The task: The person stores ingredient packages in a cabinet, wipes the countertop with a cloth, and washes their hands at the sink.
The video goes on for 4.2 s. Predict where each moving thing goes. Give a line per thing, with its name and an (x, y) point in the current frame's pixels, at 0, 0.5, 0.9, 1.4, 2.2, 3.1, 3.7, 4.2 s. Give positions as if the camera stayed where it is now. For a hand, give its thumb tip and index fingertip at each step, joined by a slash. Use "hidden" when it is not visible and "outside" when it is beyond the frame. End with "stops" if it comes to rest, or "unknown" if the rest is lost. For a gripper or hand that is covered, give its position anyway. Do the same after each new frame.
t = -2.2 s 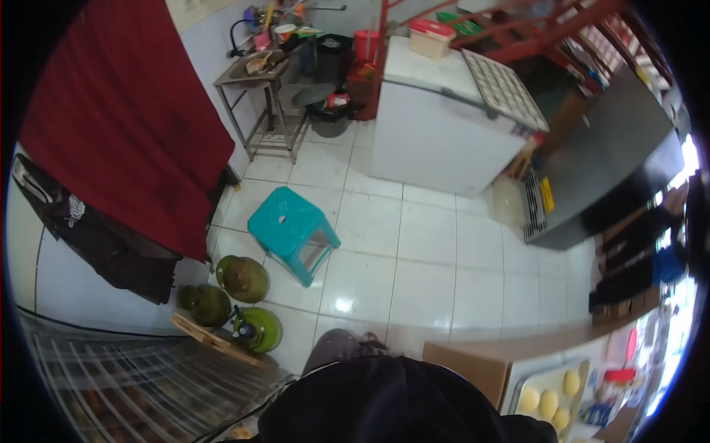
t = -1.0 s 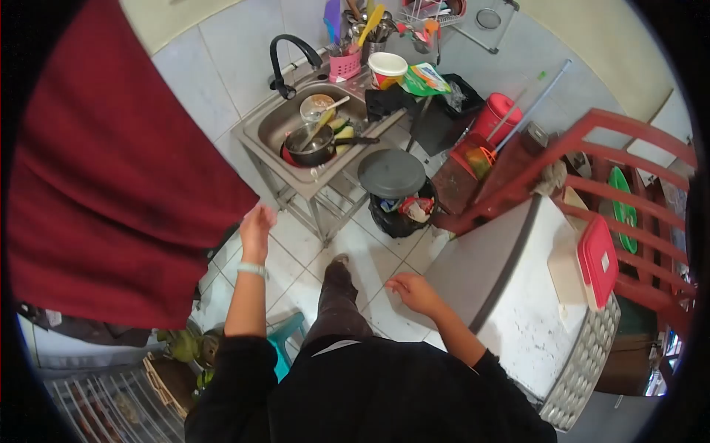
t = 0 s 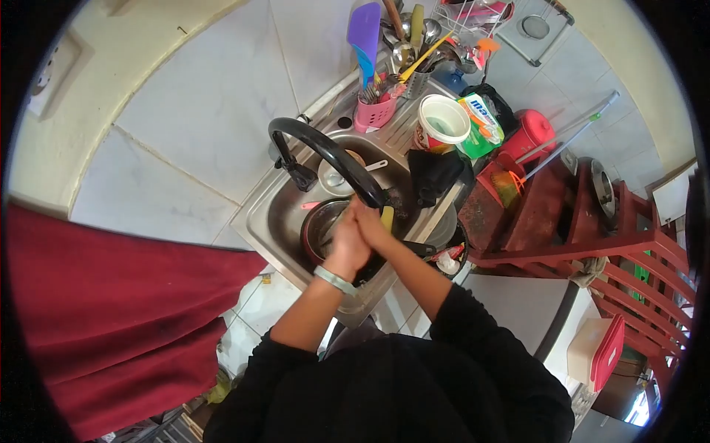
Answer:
black faucet handle: (302, 177) (302, 177) (302, 177) (302, 177) (302, 177) (302, 177) (301, 174) (321, 184)
left hand: (351, 200)/(367, 200) (341, 191)/(353, 195) (351, 191)/(362, 191) (352, 192)/(361, 198) (362, 206)/(363, 202) (320, 195)/(326, 192) (319, 162)/(318, 168) (370, 204)/(382, 197)
right hand: (342, 212)/(338, 205) (347, 210)/(340, 200) (362, 195)/(350, 204) (348, 214)/(347, 206) (338, 200)/(342, 200) (345, 215)/(343, 219) (400, 192)/(402, 180) (366, 194)/(363, 187)

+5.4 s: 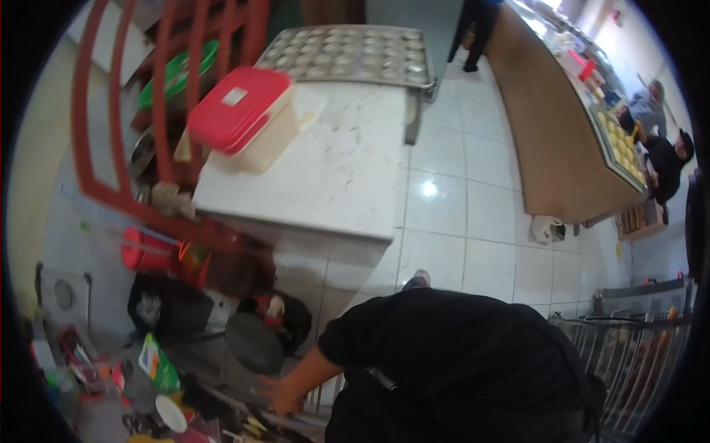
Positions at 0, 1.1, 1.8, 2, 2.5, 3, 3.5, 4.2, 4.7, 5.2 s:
left hand: (306, 408)/(299, 406) (515, 177)/(511, 159) (603, 230)/(600, 219) (610, 227)/(605, 216) (638, 237)/(636, 232) (645, 242)/(641, 236) (654, 234)/(651, 231) (653, 208)/(649, 203) (648, 170)/(643, 167) (629, 161)/(625, 161)
right hand: (284, 403)/(273, 405) (560, 300)/(562, 290) (595, 335)/(598, 331) (597, 328)/(599, 324) (596, 322)/(595, 324) (618, 299)/(616, 301) (640, 280)/(639, 281) (655, 236)/(655, 236) (652, 202)/(651, 201) (642, 164)/(640, 159)

